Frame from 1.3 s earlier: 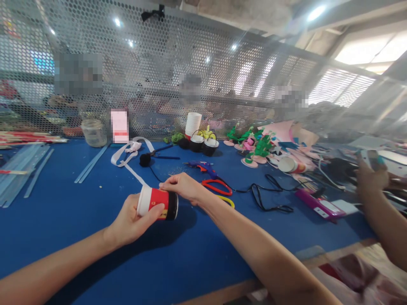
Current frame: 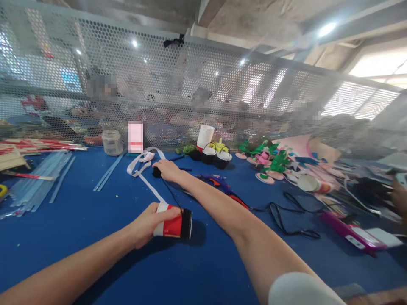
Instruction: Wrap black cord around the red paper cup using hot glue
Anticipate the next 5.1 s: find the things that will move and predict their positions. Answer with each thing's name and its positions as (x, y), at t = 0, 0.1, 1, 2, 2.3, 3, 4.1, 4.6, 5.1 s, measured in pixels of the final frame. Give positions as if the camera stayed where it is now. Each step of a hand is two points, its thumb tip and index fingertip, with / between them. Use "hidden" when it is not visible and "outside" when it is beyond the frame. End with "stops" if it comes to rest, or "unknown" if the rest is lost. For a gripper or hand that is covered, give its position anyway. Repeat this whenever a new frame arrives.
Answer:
red paper cup: (173, 222) (172, 221) (180, 229) (181, 218) (179, 217) (171, 211) stops
blue hot glue gun: (215, 180) (215, 180) (215, 180) (219, 178) (219, 172) (213, 201) (211, 214) (211, 217) (213, 214)
ball of black cord: (156, 172) (157, 173) (168, 150) stops
black cord strand: (170, 191) (170, 191) (174, 184) stops
left hand: (183, 210)/(180, 221) (182, 209)/(179, 221) (190, 220)/(184, 230) (184, 212)/(168, 224) (184, 214)/(168, 226) (176, 201)/(166, 215) (175, 202)/(164, 216) (176, 204)/(163, 217) (178, 205)/(163, 218)
right hand: (161, 175)/(151, 169) (160, 178)/(153, 170) (182, 175)/(179, 182) (219, 177)/(220, 176) (218, 179)/(220, 174) (207, 213)/(208, 215) (209, 221)/(208, 224) (208, 226)/(206, 228) (210, 223)/(209, 225)

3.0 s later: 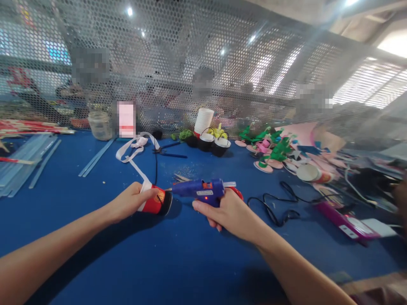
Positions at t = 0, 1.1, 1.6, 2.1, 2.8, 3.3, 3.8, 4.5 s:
blue hot glue gun: (202, 190) (199, 204) (198, 206) (201, 203) (200, 200) (200, 195) (199, 193) (199, 206)
right hand: (194, 204)/(195, 205) (196, 212)/(195, 215) (194, 217)/(192, 218) (196, 214)/(196, 216) (197, 210)/(199, 215) (195, 205)/(196, 208) (196, 205)/(197, 208) (197, 218)/(195, 220)

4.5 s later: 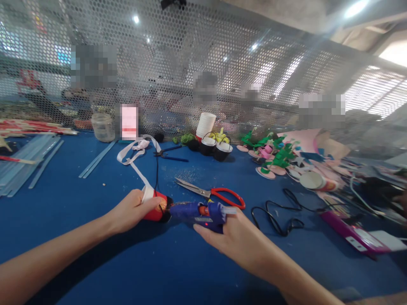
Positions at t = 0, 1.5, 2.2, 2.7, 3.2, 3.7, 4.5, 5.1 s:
blue hot glue gun: (200, 213) (201, 200) (199, 185) (195, 187) (198, 184) (199, 174) (212, 162) (209, 172)
left hand: (163, 199)/(145, 211) (163, 199)/(146, 214) (160, 200)/(144, 213) (159, 203)/(141, 218) (160, 204)/(141, 219) (161, 204)/(142, 218) (158, 208)/(145, 224) (160, 210)/(154, 225)
right hand: (198, 224)/(196, 226) (195, 211)/(195, 214) (196, 194)/(199, 198) (195, 198)/(197, 207) (196, 194)/(203, 205) (198, 182)/(205, 193) (209, 163)/(216, 173) (147, 184)/(151, 192)

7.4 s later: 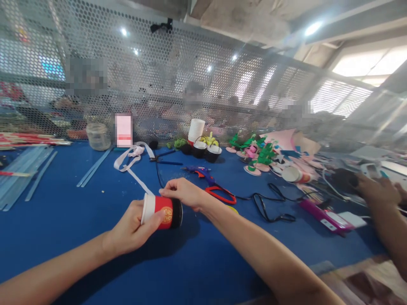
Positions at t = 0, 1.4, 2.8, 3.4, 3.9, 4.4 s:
red paper cup: (162, 213) (162, 204) (163, 215) (163, 216) (164, 217) (157, 209)
black cord strand: (160, 181) (160, 179) (166, 183) (170, 183) (166, 184) (152, 176)
left hand: (163, 212)/(148, 230) (165, 211)/(165, 219) (169, 216)/(160, 226) (168, 218)/(159, 227) (170, 222)/(161, 231) (165, 201)/(166, 208)
right hand: (157, 192)/(165, 197) (174, 201)/(169, 196) (167, 195)/(171, 199) (171, 195)/(175, 198) (169, 194)/(170, 201) (167, 213)/(164, 194)

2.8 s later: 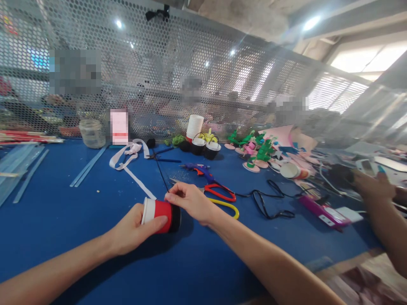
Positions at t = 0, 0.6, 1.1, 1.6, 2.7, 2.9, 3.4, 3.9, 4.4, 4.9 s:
red paper cup: (162, 216) (162, 217) (162, 218) (155, 210) (151, 205) (150, 203) (144, 202) stops
blue hot glue gun: (202, 170) (202, 170) (202, 170) (202, 170) (197, 161) (196, 173) (189, 197) (186, 203) (183, 209) (181, 217)
black cord strand: (164, 182) (168, 182) (164, 183) (148, 175) stops
left hand: (168, 217)/(158, 228) (166, 219)/(157, 229) (168, 224)/(159, 233) (163, 201)/(165, 209) (158, 196)/(157, 204) (157, 194)/(155, 204) (153, 192)/(151, 200) stops
right hand: (165, 195)/(169, 198) (169, 194)/(173, 197) (167, 194)/(168, 201) (165, 213)/(162, 194) (200, 174)/(200, 169) (195, 185)/(197, 186) (185, 208)/(187, 212) (186, 211)/(184, 213) (186, 215)/(187, 220) (188, 221)/(183, 221)

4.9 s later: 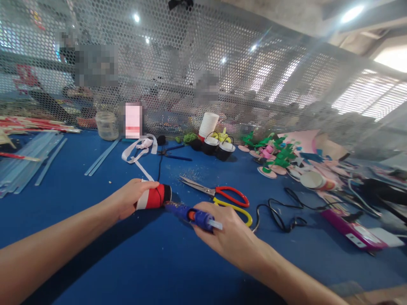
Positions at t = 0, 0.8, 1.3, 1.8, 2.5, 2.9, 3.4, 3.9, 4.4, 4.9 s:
blue hot glue gun: (193, 216) (198, 205) (199, 196) (196, 208) (195, 211) (196, 213) (196, 215) (199, 208) (203, 198) (209, 177)
right hand: (199, 221)/(194, 220) (199, 210)/(198, 214) (197, 203)/(195, 205) (198, 213)/(197, 217) (198, 216)/(196, 219) (200, 219)/(196, 220) (201, 222)/(196, 221) (201, 214)/(200, 218) (202, 205)/(201, 209) (204, 187)/(207, 186)

